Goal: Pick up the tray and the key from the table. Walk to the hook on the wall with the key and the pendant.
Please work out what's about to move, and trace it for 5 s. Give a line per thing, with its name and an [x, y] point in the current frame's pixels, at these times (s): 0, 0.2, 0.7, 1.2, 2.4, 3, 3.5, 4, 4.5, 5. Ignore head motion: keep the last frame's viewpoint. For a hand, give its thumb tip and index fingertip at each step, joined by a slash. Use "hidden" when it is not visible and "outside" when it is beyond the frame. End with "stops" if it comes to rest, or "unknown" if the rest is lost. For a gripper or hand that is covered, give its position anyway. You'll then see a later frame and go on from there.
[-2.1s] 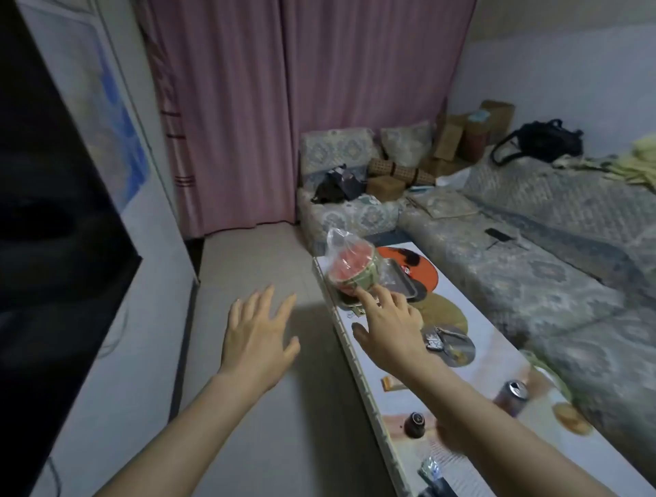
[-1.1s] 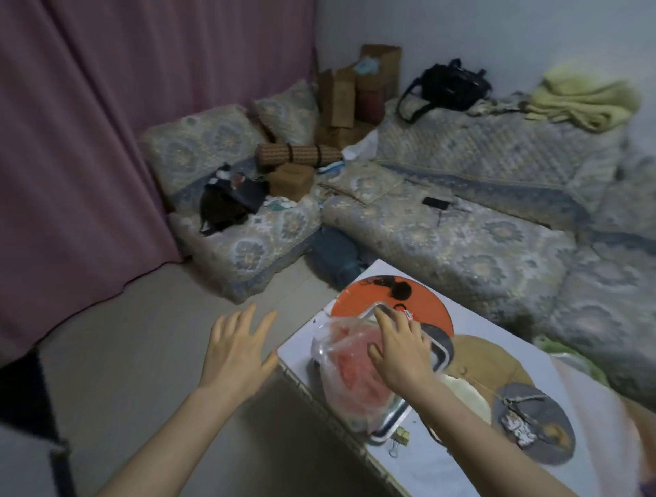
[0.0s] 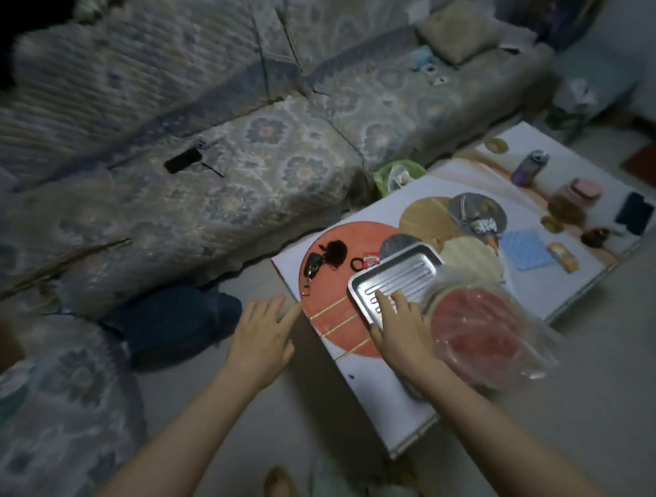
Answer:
key bunch with metal clip and black pompom: [323, 259] [323, 259] [323, 259] [325, 258] [382, 167] [398, 155] [409, 157] [403, 122] [357, 58] [341, 132]
patterned pendant with cream cord loop: [480, 221] [480, 221] [480, 221] [480, 221] [480, 221] [480, 221] [475, 199] [435, 141] [374, 82] [347, 178]
left hand: [277, 362]/[290, 318] [260, 327]/[279, 295] [298, 275]/[317, 271] [295, 270]/[303, 271] [395, 160]/[391, 153] [407, 156]/[403, 142] [419, 158]/[414, 143] [421, 112]/[414, 103] [395, 16]/[367, 20] [372, 96]/[354, 96]
right hand: [374, 323]/[378, 291] [356, 327]/[367, 301] [351, 291]/[365, 275] [342, 283]/[360, 276] [415, 202]/[436, 201] [460, 202]/[472, 202] [474, 193]/[468, 198] [458, 126]/[451, 126] [399, 49]/[386, 53] [383, 136]/[357, 122]

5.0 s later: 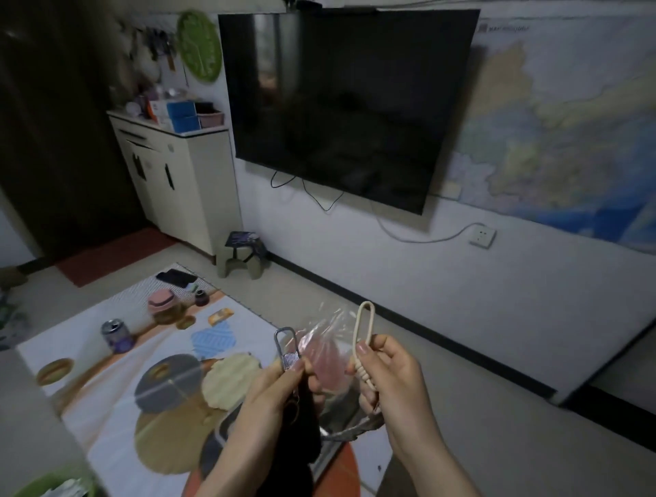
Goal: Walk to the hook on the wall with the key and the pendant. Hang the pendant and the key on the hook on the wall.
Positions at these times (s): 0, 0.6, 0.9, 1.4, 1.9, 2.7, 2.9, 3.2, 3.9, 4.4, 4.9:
key bunch with metal clip and black pompom: [297, 422] [494, 298] [498, 237] [449, 199] [350, 174] [220, 113] [192, 104] [154, 88] [127, 66] [140, 58] [138, 54]
patterned pendant with cream cord loop: [366, 384] [526, 289] [521, 232] [459, 186] [373, 156] [244, 99] [219, 92] [189, 80] [157, 54] [158, 50] [169, 48]
left hand: [311, 362]/[323, 372] [494, 266]/[504, 270] [498, 216]/[508, 220] [441, 182]/[441, 184] [339, 160]/[344, 160] [219, 107]/[222, 111] [192, 101]/[197, 102] [153, 81]/[159, 84] [128, 57]/[134, 59] [142, 46]/[147, 49] [140, 41]/[143, 45]
right hand: [353, 344]/[355, 360] [516, 256]/[520, 268] [513, 211]/[517, 215] [450, 171]/[453, 175] [363, 147]/[369, 147] [237, 91]/[239, 93] [212, 84]/[214, 85] [186, 72]/[186, 74] [156, 45]/[154, 46] [157, 35]/[156, 35] [168, 27]/[167, 28]

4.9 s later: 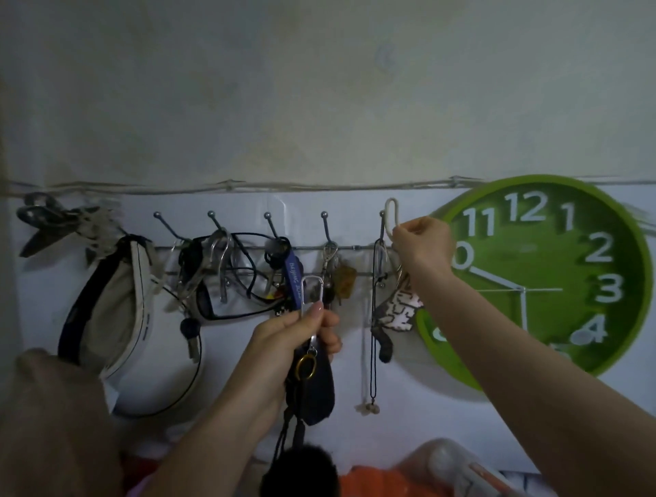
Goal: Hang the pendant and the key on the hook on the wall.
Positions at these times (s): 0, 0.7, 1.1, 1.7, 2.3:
key bunch with metal clip and black pompom: [309, 386] [315, 370] [324, 375] [352, 377] [330, 308]
patterned pendant with cream cord loop: [401, 302] [400, 303] [391, 298] stops
left hand: [324, 307]/[342, 324] [328, 300]/[344, 314] [337, 301]/[353, 313] [357, 284]/[380, 292] [333, 226]/[347, 230]
right hand: [400, 228]/[395, 231] [402, 229]/[398, 232] [399, 265]/[395, 275] [344, 327]/[344, 326] [333, 234]/[324, 244]

